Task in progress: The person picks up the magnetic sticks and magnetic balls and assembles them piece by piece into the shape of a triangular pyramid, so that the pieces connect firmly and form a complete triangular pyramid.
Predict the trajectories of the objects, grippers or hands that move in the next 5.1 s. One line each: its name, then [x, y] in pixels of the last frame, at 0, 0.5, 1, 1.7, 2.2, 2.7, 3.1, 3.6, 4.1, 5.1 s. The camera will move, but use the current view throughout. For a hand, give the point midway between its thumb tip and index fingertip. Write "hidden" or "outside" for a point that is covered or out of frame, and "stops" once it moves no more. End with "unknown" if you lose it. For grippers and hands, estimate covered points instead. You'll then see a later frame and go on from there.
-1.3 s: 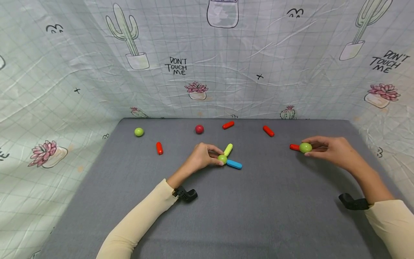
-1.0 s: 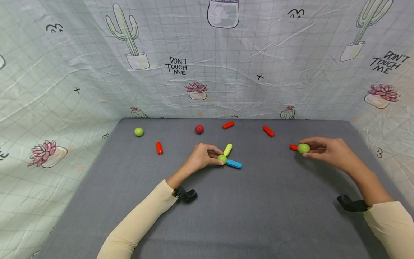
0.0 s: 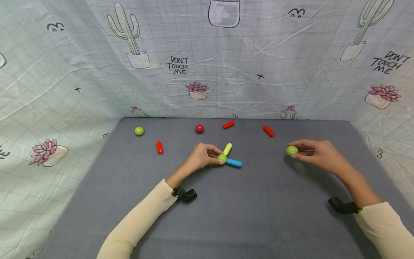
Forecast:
green magnetic ball: [292, 151] [286, 153] [280, 154] [272, 155] [271, 156] [268, 156] [265, 157] [259, 158] [254, 160] [250, 162]
right hand: [291, 152] [284, 154] [279, 156] [271, 157] [269, 158] [267, 159] [263, 160] [257, 161] [252, 163] [248, 163]

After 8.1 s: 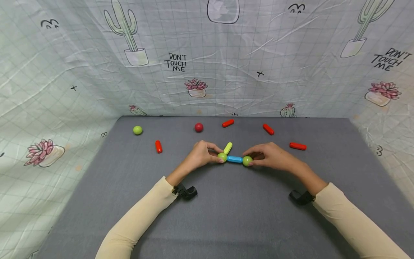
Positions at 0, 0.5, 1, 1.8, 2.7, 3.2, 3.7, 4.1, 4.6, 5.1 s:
green magnetic ball: [247, 160] [248, 162] [248, 162] [248, 162] [249, 162] [253, 162] stops
red magnetic stick: [298, 146] [298, 146] [298, 146] [298, 146] [298, 147] [291, 146] [285, 144] [282, 145] [277, 145] [269, 145]
left hand: [222, 158] [223, 158] [223, 159] [223, 159] [224, 159] [228, 160] stops
right hand: [246, 161] [267, 150] [286, 143] [298, 145] [297, 146] [290, 146] [283, 146] [282, 145] [274, 142] [267, 145]

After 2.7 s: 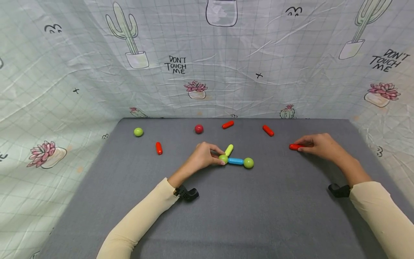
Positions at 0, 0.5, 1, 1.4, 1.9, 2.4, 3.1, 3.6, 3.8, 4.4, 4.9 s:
red magnetic stick: [297, 147] [290, 147] [284, 145] [281, 146] [276, 146] [268, 146] [261, 149] [257, 150] [256, 150] [252, 152] [248, 154]
right hand: [297, 147] [289, 147] [282, 147] [281, 146] [273, 143] [266, 146] [260, 146] [256, 146] [255, 147] [252, 149] [250, 151]

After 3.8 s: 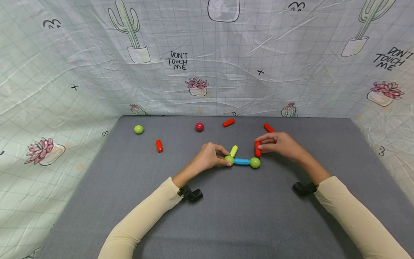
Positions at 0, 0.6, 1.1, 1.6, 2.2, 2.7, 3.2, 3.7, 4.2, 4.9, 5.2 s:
red magnetic stick: [257, 148] [254, 150] [249, 152] [250, 152] [248, 152] stops
left hand: [230, 161] [230, 162] [230, 162] [230, 162] [231, 162] [231, 162] [222, 150] [197, 124] [201, 123] [200, 125] [202, 126]
right hand: [257, 145] [253, 147] [251, 149] [257, 164] [253, 164] stops

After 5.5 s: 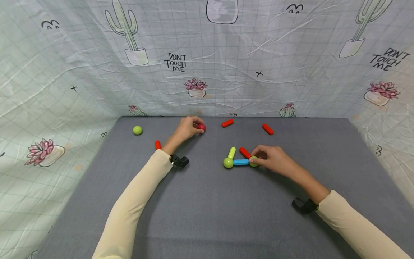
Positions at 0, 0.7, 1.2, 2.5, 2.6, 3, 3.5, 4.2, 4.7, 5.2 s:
dark red magnetic ball: [202, 127] [212, 132] [226, 138] [238, 144] stops
left hand: [203, 127] [214, 132] [227, 138] [237, 143] stops

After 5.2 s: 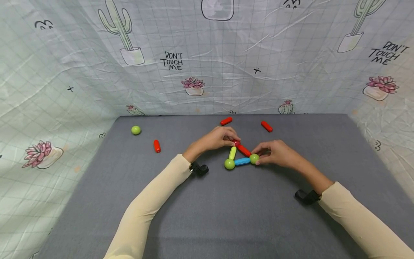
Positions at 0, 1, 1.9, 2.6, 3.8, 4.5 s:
left hand: [237, 143] [226, 157] [227, 161] [229, 158] stops
right hand: [254, 160] [253, 160] [253, 160] [253, 160] [267, 122] [265, 124]

